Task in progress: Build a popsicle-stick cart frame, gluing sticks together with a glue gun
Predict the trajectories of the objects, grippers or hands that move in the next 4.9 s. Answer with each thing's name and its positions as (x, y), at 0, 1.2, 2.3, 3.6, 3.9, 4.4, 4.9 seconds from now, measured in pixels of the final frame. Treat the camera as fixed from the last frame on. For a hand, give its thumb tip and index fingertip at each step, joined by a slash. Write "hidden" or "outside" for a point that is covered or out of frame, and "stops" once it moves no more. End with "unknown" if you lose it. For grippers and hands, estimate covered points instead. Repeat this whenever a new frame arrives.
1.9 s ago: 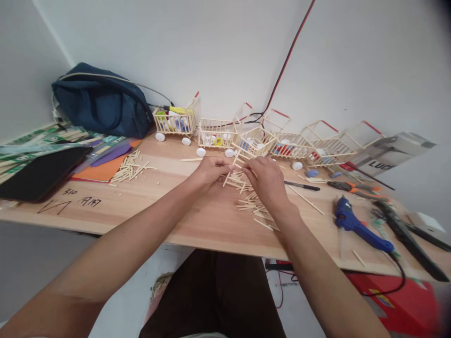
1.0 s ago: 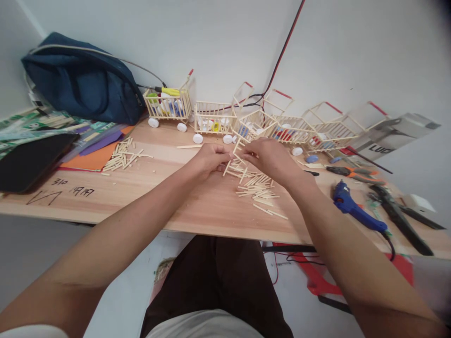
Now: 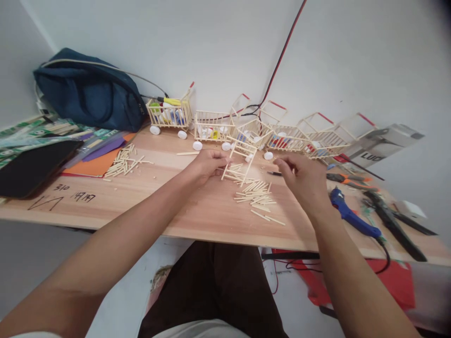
ladder-shaped wooden stick frame: (239, 162) (237, 149) (221, 173) (212, 185) (207, 183) (204, 168) (209, 180)
left hand: (232, 161)/(232, 162) (230, 149)/(228, 149) (221, 170)/(213, 170) (208, 172)/(209, 176) (202, 172)/(204, 175) (218, 169)/(210, 169) (223, 184)/(218, 183)
right hand: (279, 162)/(275, 167) (237, 183)/(235, 186) (270, 174)/(267, 174) stops

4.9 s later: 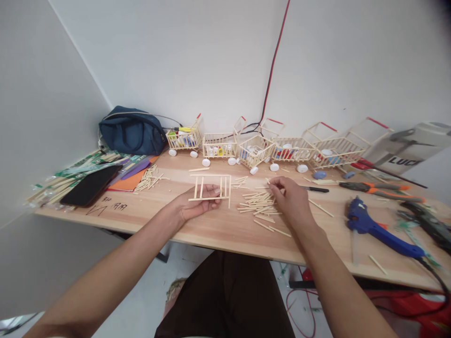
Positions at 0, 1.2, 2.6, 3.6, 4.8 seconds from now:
ladder-shaped wooden stick frame: (211, 191) (225, 191) (261, 189) (253, 185) (251, 186)
left hand: (224, 194)/(220, 194) (240, 195)/(237, 193) (252, 174)/(250, 176) (238, 152)/(228, 154) (181, 137)/(176, 154)
right hand: (272, 186)/(270, 186) (261, 186)/(257, 185) (267, 184)/(265, 186) (266, 186)/(264, 186) (263, 187)/(263, 187)

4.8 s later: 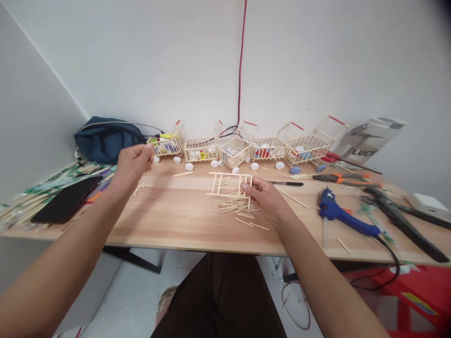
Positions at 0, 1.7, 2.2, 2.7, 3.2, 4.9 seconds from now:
left hand: (158, 145)/(155, 162) (134, 177)/(131, 180) unknown

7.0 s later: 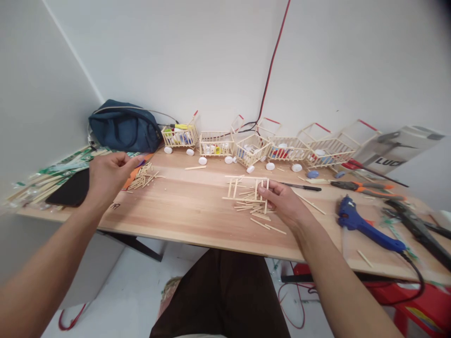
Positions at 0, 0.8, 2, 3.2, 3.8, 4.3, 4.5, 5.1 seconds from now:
ladder-shaped wooden stick frame: (247, 190) (247, 187) (251, 189) (245, 192) (246, 197) (251, 193) (255, 188) (258, 179)
left hand: (142, 162)/(131, 172) (186, 167)/(185, 175) (252, 184)/(251, 183) (262, 190)/(255, 188) (259, 190)/(253, 190) (254, 179)/(242, 185) (247, 172)/(233, 182) (168, 161)/(159, 173)
right hand: (257, 190)/(259, 193) (260, 186)/(259, 191) (257, 189)/(257, 193) (256, 193)/(253, 194) (255, 195)/(249, 196) (259, 192)/(259, 196) (263, 188)/(261, 192) (268, 179)/(265, 186)

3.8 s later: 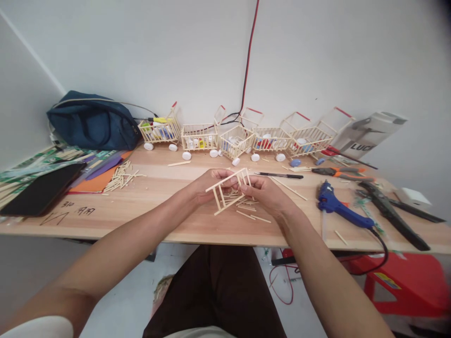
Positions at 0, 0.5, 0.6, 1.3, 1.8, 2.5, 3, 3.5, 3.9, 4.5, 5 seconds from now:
ladder-shaped wooden stick frame: (230, 191) (235, 186) (238, 181) (241, 171) (237, 172) (237, 172) (237, 172) (235, 174) (228, 183) (204, 186) (196, 182)
left hand: (242, 182)/(237, 183) (237, 171)/(226, 178) (230, 165)/(217, 176) (145, 159)/(135, 172) (105, 173)/(111, 173) (144, 179)/(142, 175) (165, 171)/(156, 190) (139, 165)/(134, 177) (191, 164)/(193, 159) (202, 181)/(199, 182) (195, 178)/(191, 179)
right hand: (239, 188)/(234, 189) (242, 185)/(243, 189) (246, 180)/(246, 185) (251, 171)/(249, 178) (251, 172)/(246, 174) (250, 172)/(247, 174) (250, 172)/(247, 175) (250, 172)/(246, 176) (242, 176)/(236, 183) (215, 167)/(220, 182) (234, 178)/(232, 180)

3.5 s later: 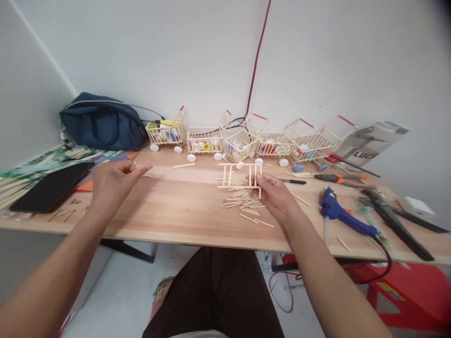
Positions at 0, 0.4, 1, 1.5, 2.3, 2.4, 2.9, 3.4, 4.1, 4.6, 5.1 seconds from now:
ladder-shaped wooden stick frame: (240, 177) (233, 186) (209, 188) (201, 184) (204, 184) (204, 185) (205, 197) stops
blue hot glue gun: (340, 212) (340, 212) (340, 212) (340, 212) (340, 212) (340, 212) (340, 212) (340, 212) (334, 209) (345, 209) (332, 179)
short wooden stick: hidden hidden hidden (233, 182) (230, 171) (227, 171) (219, 180) (213, 181) (207, 177) (206, 177) (212, 177)
left hand: (146, 166)/(141, 178) (197, 167)/(198, 162) (207, 183)/(204, 184) (200, 180)/(196, 182) (197, 182)/(196, 182) (197, 182)/(195, 184) (199, 181)/(195, 188) (211, 187)/(211, 189) (205, 176)/(206, 179) (205, 176)/(206, 179) (211, 178)/(211, 178)
right hand: (255, 176)/(250, 180) (247, 180)/(241, 186) (220, 170)/(225, 185) (238, 181)/(236, 184) (237, 174)/(236, 176) (233, 174)/(232, 176) (223, 184)/(221, 186) (217, 187)/(215, 188) (342, 209)/(344, 205) (344, 211)/(352, 205) (305, 185)/(294, 184)

